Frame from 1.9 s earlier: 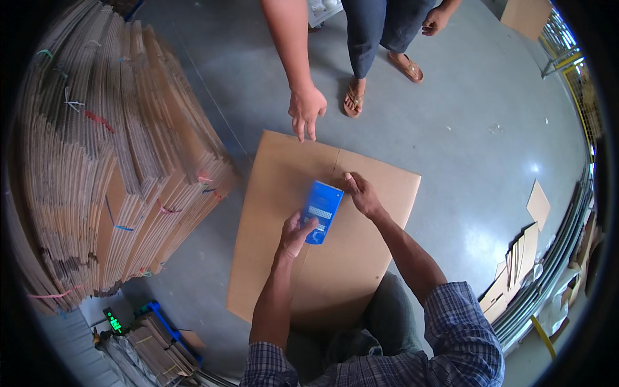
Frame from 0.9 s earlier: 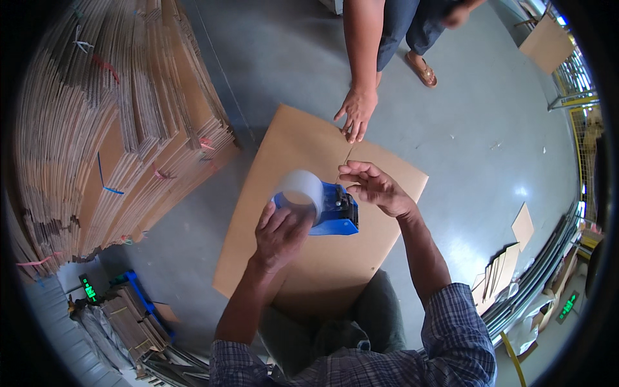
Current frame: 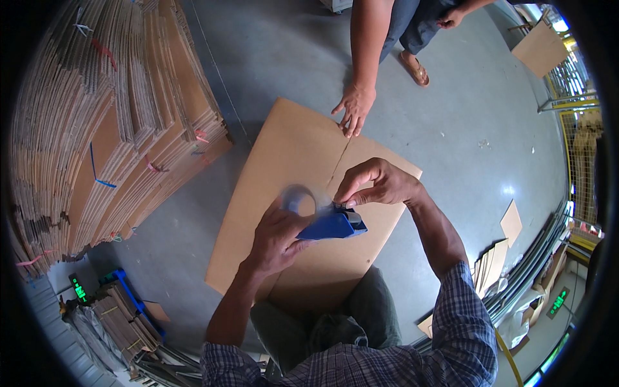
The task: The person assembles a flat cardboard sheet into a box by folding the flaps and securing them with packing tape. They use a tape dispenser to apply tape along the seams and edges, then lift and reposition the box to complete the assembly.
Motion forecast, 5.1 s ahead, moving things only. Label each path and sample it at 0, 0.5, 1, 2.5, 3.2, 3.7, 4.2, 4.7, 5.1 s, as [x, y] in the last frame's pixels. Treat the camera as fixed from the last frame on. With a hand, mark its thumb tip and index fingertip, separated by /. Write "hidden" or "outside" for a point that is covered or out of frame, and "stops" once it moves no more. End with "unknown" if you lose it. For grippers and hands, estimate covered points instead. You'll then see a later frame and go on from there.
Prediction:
blue tape dispenser: [321, 218] [338, 221] [320, 219] [324, 205] [327, 199] [328, 197] [319, 217] [296, 269] [280, 298]
left hand: [310, 241]/[313, 220] [332, 235]/[321, 221] [319, 219]/[308, 224] [323, 201]/[313, 211] [328, 192]/[315, 207] [329, 192]/[316, 206] [318, 218]/[308, 222] [294, 268]/[283, 274] [280, 302]/[273, 299]
right hand: [348, 207]/[341, 202] [343, 189]/[338, 187] [366, 133]/[367, 133] [352, 112]/[352, 112] [347, 129]/[345, 130] [340, 124]/[347, 124] [327, 115]/[342, 106] [310, 157]/[311, 137] [294, 200]/[291, 183]

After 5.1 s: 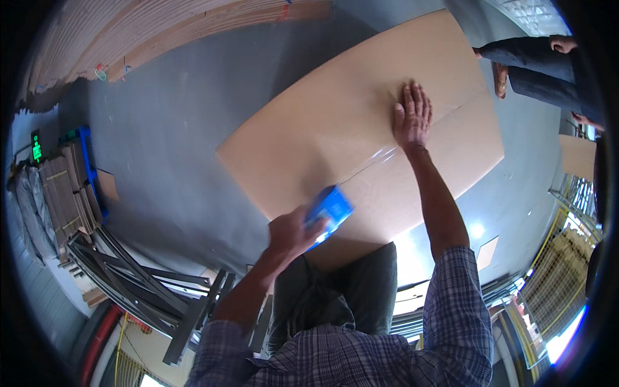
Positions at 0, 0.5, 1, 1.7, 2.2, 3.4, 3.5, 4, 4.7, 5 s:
blue tape dispenser: [326, 215] [292, 232] [280, 236] [266, 239] [286, 215] [263, 225] [255, 244] [284, 231] [352, 277] [342, 257]
large brown cardboard box: [368, 140] [368, 140] [368, 140] [368, 140] [368, 140] [410, 139] [430, 139] [430, 145] [422, 162] [422, 162]
left hand: [328, 221]/[309, 213] [292, 239]/[278, 235] [276, 245]/[267, 230] [263, 244]/[258, 231] [284, 222]/[282, 211] [258, 222]/[252, 228] [252, 241]/[247, 242] [285, 240]/[273, 232] [349, 288]/[347, 261] [345, 266]/[335, 245]
right hand: [398, 104]/[406, 86] [339, 150]/[349, 128] [316, 163]/[333, 142] [291, 191]/[301, 167] [288, 216]/[284, 191] [330, 228]/[338, 206] [365, 232]/[373, 213] [359, 230]/[369, 213] [364, 265]/[357, 262] [412, 271]/[405, 271]

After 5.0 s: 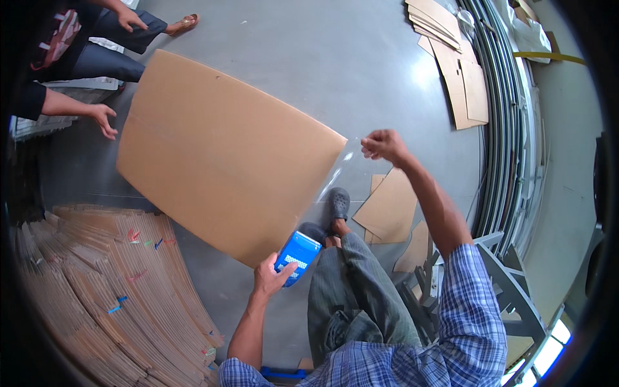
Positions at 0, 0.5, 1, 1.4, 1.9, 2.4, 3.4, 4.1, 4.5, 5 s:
blue tape dispenser: [297, 256] [303, 235] [302, 234] [288, 254] [271, 280] [260, 298] [223, 283] [215, 190] stops
left hand: [298, 262]/[286, 260] [304, 238]/[291, 244] [304, 233]/[289, 241] [290, 257]/[277, 259] [274, 282]/[265, 282] [262, 302]/[255, 299] [228, 287]/[225, 289] [307, 225]/[301, 212] [281, 266]/[260, 261] [281, 268]/[273, 265]
right hand: [359, 141]/[362, 148] [343, 131]/[349, 136] [339, 192]/[336, 183] [323, 172]/[338, 168] [331, 164]/[342, 165] [340, 157]/[352, 161] [340, 181]/[340, 170] [331, 187]/[343, 177] [355, 157]/[335, 142] [367, 138]/[365, 132]

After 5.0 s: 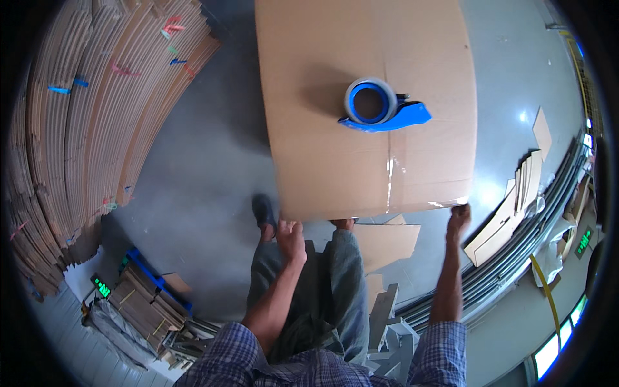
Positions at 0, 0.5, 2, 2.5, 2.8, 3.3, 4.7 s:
blue tape dispenser: [383, 108] [383, 108] [337, 137] [363, 112] [362, 113] [370, 117] [260, 127]
left hand: [295, 219]/[290, 208] [270, 204]/[282, 200] [323, 151]/[304, 135] [349, 114]/[320, 111] [348, 117]/[318, 114] [358, 125]/[326, 118] [264, 131]/[253, 128]
right hand: [457, 204]/[459, 199] [456, 196]/[452, 196] [484, 140]/[479, 139] [474, 120]/[471, 116] [451, 121]/[453, 112] [464, 105]/[449, 123] [423, 101]/[446, 87]

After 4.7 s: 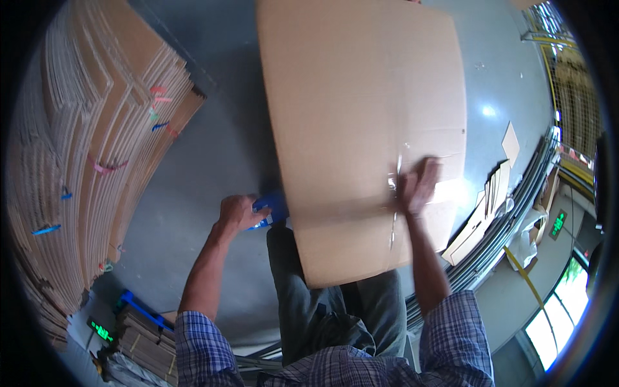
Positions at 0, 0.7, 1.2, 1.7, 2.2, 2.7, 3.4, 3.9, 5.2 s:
blue tape dispenser: [268, 211] [232, 235] [411, 207] [434, 153] [394, 124] [411, 118] [252, 153] [191, 169] [248, 138]
left hand: [270, 210]/[255, 205] [235, 234]/[220, 235] [419, 212]/[390, 191] [441, 155]/[412, 142] [402, 119]/[367, 115] [416, 112]/[386, 109] [252, 158]/[221, 157] [191, 168]/[173, 168] [263, 147]/[262, 148]
right hand: [412, 173]/[433, 159] [378, 200]/[376, 180] [433, 186]/[412, 188] [441, 142]/[433, 149] [472, 113]/[463, 118] [436, 106]/[432, 110] [460, 94]/[443, 115] [465, 96]/[453, 111] [471, 149]/[460, 157]

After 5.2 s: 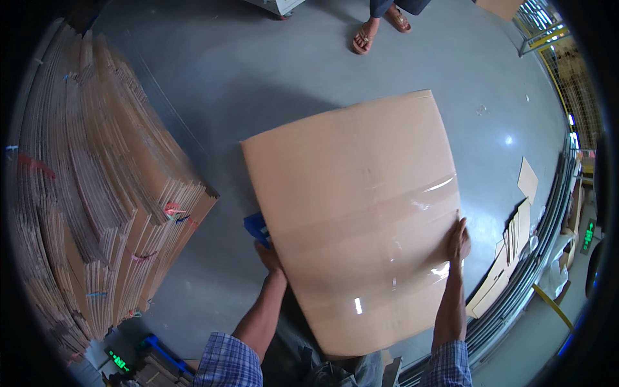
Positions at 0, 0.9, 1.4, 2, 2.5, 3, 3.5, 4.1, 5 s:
blue tape dispenser: [258, 229] [261, 225] [261, 199] [388, 289] [381, 323] [395, 272] [397, 276] [415, 224] [409, 152]
large brown cardboard box: [360, 221] [419, 196] [428, 231] [450, 287] stops
left hand: [270, 237]/[271, 236] [252, 251]/[245, 235] [243, 221]/[242, 204] [365, 283]/[382, 289] [382, 321]/[390, 306] [401, 275]/[404, 250] [399, 281]/[403, 259] [416, 226]/[419, 203] [412, 153]/[413, 133]
right hand: [465, 218]/[458, 225] [346, 220]/[367, 184] [311, 271]/[304, 260] [347, 322]/[367, 317] [366, 334]/[364, 329] [353, 338]/[350, 336] [341, 318]/[341, 320] [368, 313]/[357, 307] [363, 324]/[352, 315]

